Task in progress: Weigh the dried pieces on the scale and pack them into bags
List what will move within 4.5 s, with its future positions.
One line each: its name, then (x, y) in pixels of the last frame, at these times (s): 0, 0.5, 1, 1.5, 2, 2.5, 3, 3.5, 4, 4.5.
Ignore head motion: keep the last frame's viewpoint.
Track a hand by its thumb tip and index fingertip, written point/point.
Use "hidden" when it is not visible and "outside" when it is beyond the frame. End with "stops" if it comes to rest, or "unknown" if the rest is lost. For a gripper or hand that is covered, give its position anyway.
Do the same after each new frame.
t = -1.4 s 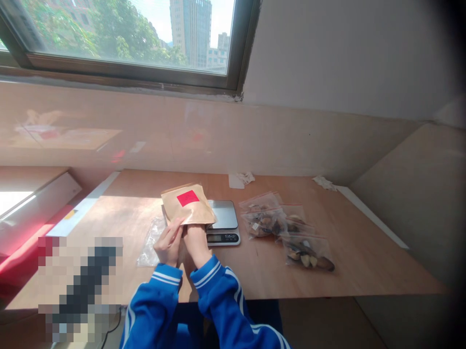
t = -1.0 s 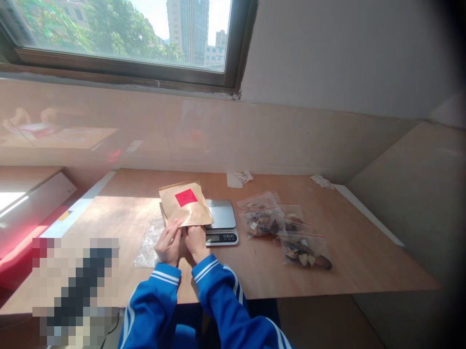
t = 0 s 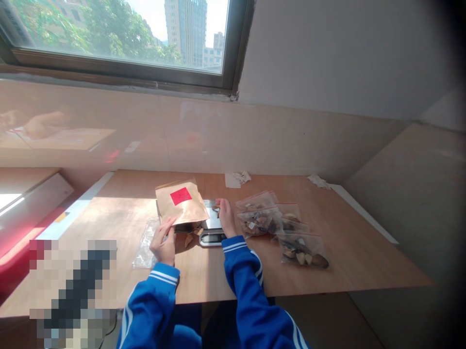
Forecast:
orange-brown dried slice: hidden (199, 234) (198, 237) (224, 213) stops
tan oval dried slice: hidden hidden hidden hidden hidden hidden hidden (198, 238) (211, 222) (211, 221)
left hand: (173, 226)/(174, 220) (172, 226)/(174, 221) (170, 227)/(172, 221) (169, 227)/(171, 221) (168, 227)/(169, 221) (167, 227)/(168, 221) (167, 226)/(168, 221) (162, 226)/(163, 220) stops
right hand: (224, 200)/(218, 202) (203, 238)/(197, 230) (202, 239)/(196, 233) (229, 214)/(224, 207) (212, 206)/(206, 208) (185, 236)/(183, 231) (186, 237)/(184, 233) (209, 234)/(205, 232) (205, 231)/(203, 227) (186, 253)/(183, 247)

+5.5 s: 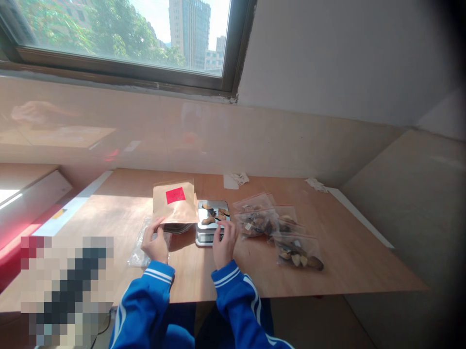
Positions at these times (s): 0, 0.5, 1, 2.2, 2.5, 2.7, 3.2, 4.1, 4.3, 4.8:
right hand: (221, 229)/(217, 225) (162, 210)/(164, 229) (171, 228)/(165, 231) (222, 208)/(220, 203) (222, 204)/(216, 200) (220, 208)/(213, 202) (226, 202)/(223, 195) (236, 195)/(235, 193) (232, 202)/(231, 198) (199, 214)/(192, 208)

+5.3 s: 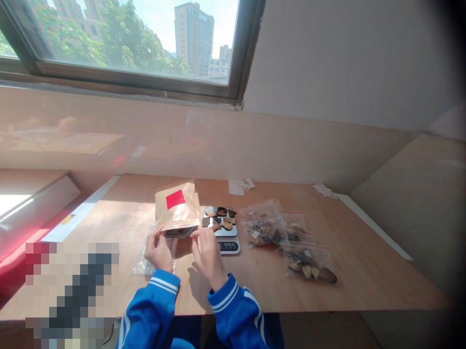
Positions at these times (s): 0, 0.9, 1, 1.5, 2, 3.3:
small dark dried sliver: hidden (201, 246) (216, 239) (239, 243) (245, 242) (220, 215)
right hand: (197, 240)/(190, 235) (204, 248)/(196, 240) (218, 243)/(211, 236) (243, 242)/(238, 237) (247, 245)/(243, 240) (224, 220)/(217, 214)

